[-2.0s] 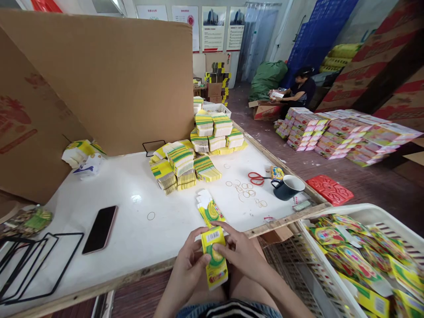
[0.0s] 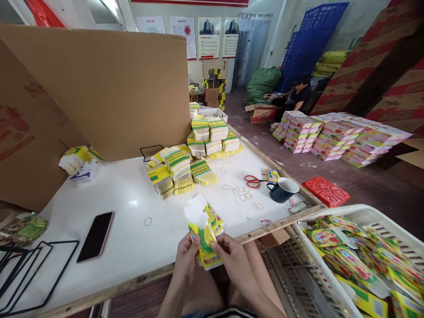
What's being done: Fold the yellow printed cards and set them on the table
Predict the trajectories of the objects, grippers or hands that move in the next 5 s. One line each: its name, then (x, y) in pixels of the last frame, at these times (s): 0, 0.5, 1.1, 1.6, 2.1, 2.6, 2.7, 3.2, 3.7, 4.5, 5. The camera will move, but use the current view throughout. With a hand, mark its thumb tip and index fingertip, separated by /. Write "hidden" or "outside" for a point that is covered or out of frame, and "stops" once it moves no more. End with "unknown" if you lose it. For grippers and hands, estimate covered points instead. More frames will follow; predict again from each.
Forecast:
yellow printed card: (204, 238) (208, 254) (211, 263) (213, 265) (316, 232) hidden hidden hidden hidden hidden hidden
yellow printed card: (214, 219) (214, 219) (214, 219) (214, 219) (214, 219) (206, 219) (206, 219) (206, 240) (201, 240) (217, 262) (219, 261)
left hand: (202, 233)/(206, 229) (204, 250)/(199, 232) (208, 254)/(208, 240) (211, 256)/(209, 237) (216, 240)/(213, 226) (214, 248)/(215, 232) (214, 246)/(214, 231) (200, 236)/(209, 230) (200, 238)/(205, 230) (210, 256)/(208, 239) (212, 252)/(210, 233)
right hand: (211, 242)/(212, 246) (213, 243)/(209, 232) (217, 244)/(211, 240) (219, 252)/(215, 236) (300, 224)/(303, 217) (215, 223)/(216, 219) (218, 223)/(218, 219) (215, 236)/(215, 235) (211, 237)/(209, 238) (218, 239)/(214, 241) (223, 236)/(215, 235)

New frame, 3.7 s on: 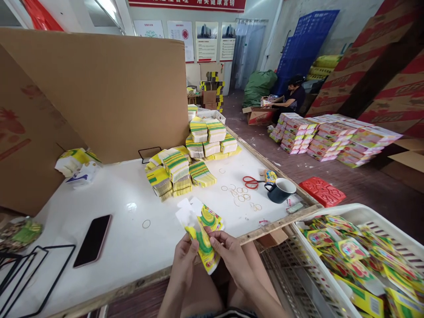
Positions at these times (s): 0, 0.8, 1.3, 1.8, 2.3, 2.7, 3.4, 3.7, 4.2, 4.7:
yellow printed card: (201, 240) (217, 262) (218, 261) (218, 261) (318, 227) hidden hidden hidden hidden hidden
yellow printed card: (209, 217) (209, 217) (209, 217) (209, 217) (209, 217) (204, 219) (201, 224) (201, 244) (199, 244) (201, 258)
left hand: (199, 240)/(204, 232) (210, 257)/(207, 240) (211, 253)/(210, 234) (211, 255)/(210, 233) (218, 240)/(214, 222) (211, 244)/(214, 231) (196, 233)/(197, 223) (198, 241)/(202, 225) (195, 242)/(200, 226) (199, 245)/(208, 240)
right hand: (210, 238)/(208, 239) (217, 241)/(214, 242) (222, 237)/(214, 237) (216, 251)/(211, 231) (308, 221)/(306, 213) (211, 217)/(213, 214) (214, 221)/(217, 223) (211, 237)/(213, 239) (206, 243)/(208, 243) (213, 247)/(206, 242)

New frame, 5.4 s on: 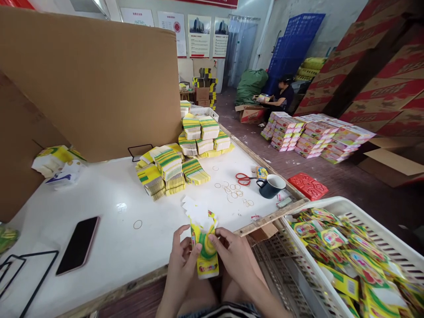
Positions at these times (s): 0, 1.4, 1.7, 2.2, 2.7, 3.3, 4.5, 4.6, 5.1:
yellow printed card: (205, 248) (208, 261) (217, 263) (338, 228) hidden hidden hidden hidden hidden
yellow printed card: (197, 212) (197, 212) (197, 212) (197, 212) (198, 217) (200, 234) (190, 264) (191, 261) (203, 245)
left hand: (201, 243)/(193, 228) (205, 252)/(205, 233) (214, 253)/(213, 234) (203, 243)/(200, 227) (204, 240)/(200, 225) (194, 234)/(202, 225) (192, 244)/(200, 236) (192, 242)/(199, 233) (200, 241)/(192, 223)
right hand: (210, 236)/(209, 240) (214, 247)/(208, 234) (218, 240)/(210, 234) (246, 212)/(243, 206) (210, 217)/(211, 215) (208, 231)/(207, 230) (211, 247)/(195, 240) (210, 247)/(196, 231) (206, 239)/(206, 237)

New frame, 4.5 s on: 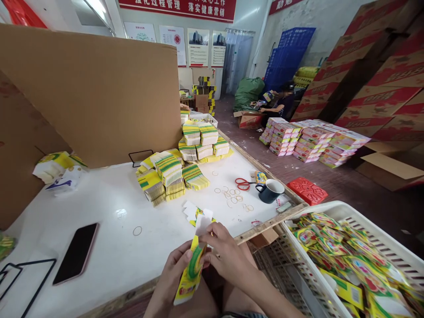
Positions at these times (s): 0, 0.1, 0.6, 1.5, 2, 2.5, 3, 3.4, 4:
yellow printed card: (191, 269) (192, 266) (203, 249) (212, 265) (211, 262) (218, 265) hidden hidden hidden
yellow printed card: (197, 215) (197, 215) (197, 215) (197, 215) (197, 215) (197, 215) (197, 215) (199, 219) (204, 238)
left hand: (193, 249)/(200, 241) (193, 247)/(200, 238) (201, 246)/(192, 229) (206, 259)/(205, 239) (209, 258)/(208, 235) (215, 257)/(210, 234) (211, 251)/(209, 238) (199, 253)/(197, 243) (199, 240)/(205, 226)
right hand: (212, 252)/(196, 245) (211, 252)/(197, 236) (207, 244)/(206, 242) (219, 242)/(209, 237) (215, 254)/(211, 234) (223, 241)/(217, 233) (228, 220)/(231, 213) (208, 225)/(211, 218) (210, 236)/(209, 236)

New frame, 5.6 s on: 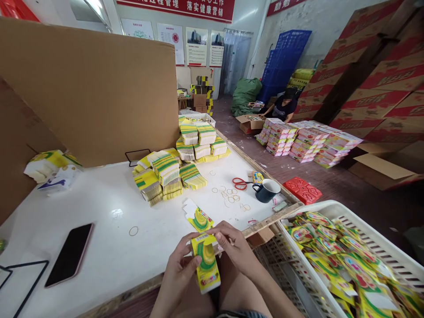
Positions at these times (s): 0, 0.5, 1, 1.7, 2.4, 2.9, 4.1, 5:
yellow printed card: (207, 262) (206, 262) (218, 262) hidden hidden hidden hidden hidden
yellow printed card: (199, 217) (199, 217) (199, 217) (197, 219) (199, 219) (195, 239) (201, 257) (208, 264)
left hand: (203, 256)/(202, 236) (203, 256)/(203, 234) (215, 258)/(210, 232) (194, 249)/(193, 240) (194, 243)/(192, 234) (190, 236)/(195, 225) (197, 251)/(192, 227) (205, 256)/(206, 235)
right hand: (213, 237)/(207, 237) (208, 251)/(204, 232) (218, 238)/(211, 233) (204, 226)/(206, 218) (210, 219)/(210, 216) (203, 236)/(201, 236) (208, 243)/(205, 229) (214, 251)/(209, 235)

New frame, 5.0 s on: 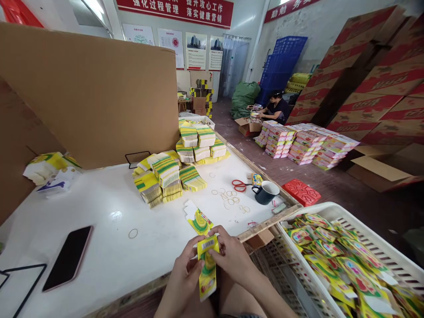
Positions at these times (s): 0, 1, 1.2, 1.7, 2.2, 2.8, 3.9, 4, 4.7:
yellow printed card: (199, 220) (196, 221) (195, 221) (193, 240) (196, 243) (201, 256) (204, 266) (204, 266) (228, 248)
left hand: (205, 258)/(206, 237) (201, 251)/(199, 240) (191, 252)/(190, 243) (193, 241)/(199, 229) (196, 240)/(199, 237) (197, 251)/(187, 233) (201, 255)/(201, 241) (202, 256)/(203, 240) (216, 253)/(209, 231)
right hand: (214, 252)/(209, 237) (206, 229)/(210, 221) (204, 230)/(207, 223) (203, 235)/(204, 239) (203, 245)/(206, 252) (209, 247)/(206, 229) (214, 241)/(207, 237) (210, 253)/(204, 239) (239, 232)/(230, 225)

